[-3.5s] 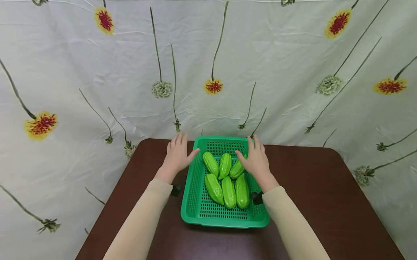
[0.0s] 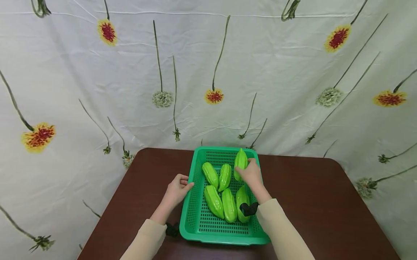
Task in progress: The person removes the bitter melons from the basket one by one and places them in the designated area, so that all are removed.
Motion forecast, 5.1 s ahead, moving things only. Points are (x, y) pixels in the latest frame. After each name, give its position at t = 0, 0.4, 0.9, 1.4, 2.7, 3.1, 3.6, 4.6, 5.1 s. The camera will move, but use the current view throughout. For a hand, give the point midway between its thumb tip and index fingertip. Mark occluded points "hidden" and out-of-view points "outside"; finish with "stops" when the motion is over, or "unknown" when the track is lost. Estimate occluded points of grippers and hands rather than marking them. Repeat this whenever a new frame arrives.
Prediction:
green bitter melon: (240, 165) (254, 159) (273, 166) (279, 180) (278, 190) stops
right hand: (235, 163) (248, 158) (268, 166) (273, 181) (272, 189) (273, 188) (271, 172) (229, 159) (220, 166)

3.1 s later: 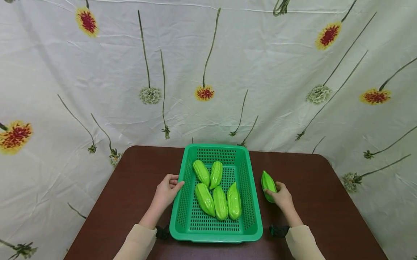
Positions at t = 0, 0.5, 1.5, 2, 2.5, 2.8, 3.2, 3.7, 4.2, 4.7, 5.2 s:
green bitter melon: (216, 174) (216, 174) (216, 174) (216, 174) (216, 175) (216, 174) (215, 174) (216, 170) (223, 160) (245, 158) (267, 161)
right hand: (263, 185) (261, 169) (220, 157) (211, 164) (210, 168) (210, 171) (207, 173) (210, 168) (217, 158) (239, 156) (261, 159)

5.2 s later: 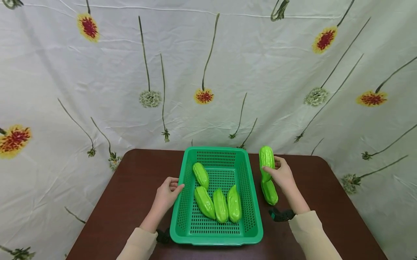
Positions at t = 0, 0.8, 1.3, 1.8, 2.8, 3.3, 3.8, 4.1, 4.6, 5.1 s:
green bitter melon: (267, 163) (281, 179) (280, 185) stops
right hand: (260, 161) (275, 178) (275, 183) (273, 185) (275, 182) (266, 169) (246, 159) (231, 156) (209, 159) (195, 165)

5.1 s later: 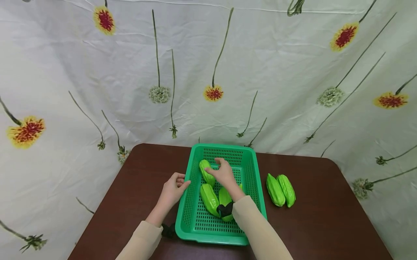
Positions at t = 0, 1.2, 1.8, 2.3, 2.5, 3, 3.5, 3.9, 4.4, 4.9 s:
green bitter melon: (207, 172) (207, 171) (208, 167) (209, 160) (211, 155) (223, 150) (251, 148) (266, 150) (281, 156) (293, 167)
right hand: (202, 163) (200, 172) (201, 168) (203, 162) (205, 158) (218, 152) (245, 150) (261, 153) (276, 158) (288, 169)

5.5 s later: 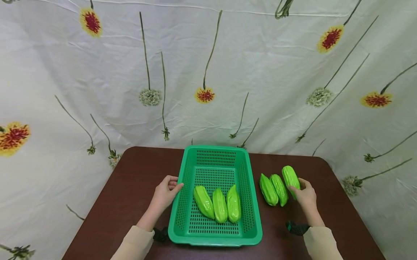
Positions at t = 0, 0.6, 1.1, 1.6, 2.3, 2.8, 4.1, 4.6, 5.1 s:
right hand: (287, 182) (286, 188) (285, 189) (287, 187) (276, 164) (244, 158) (193, 183) (190, 190) (190, 193)

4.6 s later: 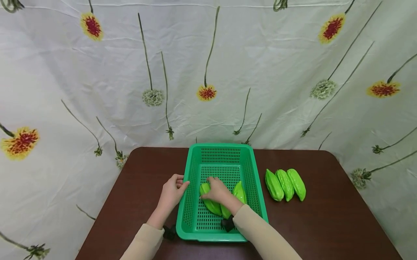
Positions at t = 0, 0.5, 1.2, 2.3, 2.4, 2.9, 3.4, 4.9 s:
green bitter melon: (210, 199) (209, 199) (207, 191) (244, 169) (250, 168) (274, 181) (284, 201) (285, 221)
right hand: (195, 188) (195, 191) (194, 181) (235, 156) (241, 156) (265, 168) (274, 188) (273, 208)

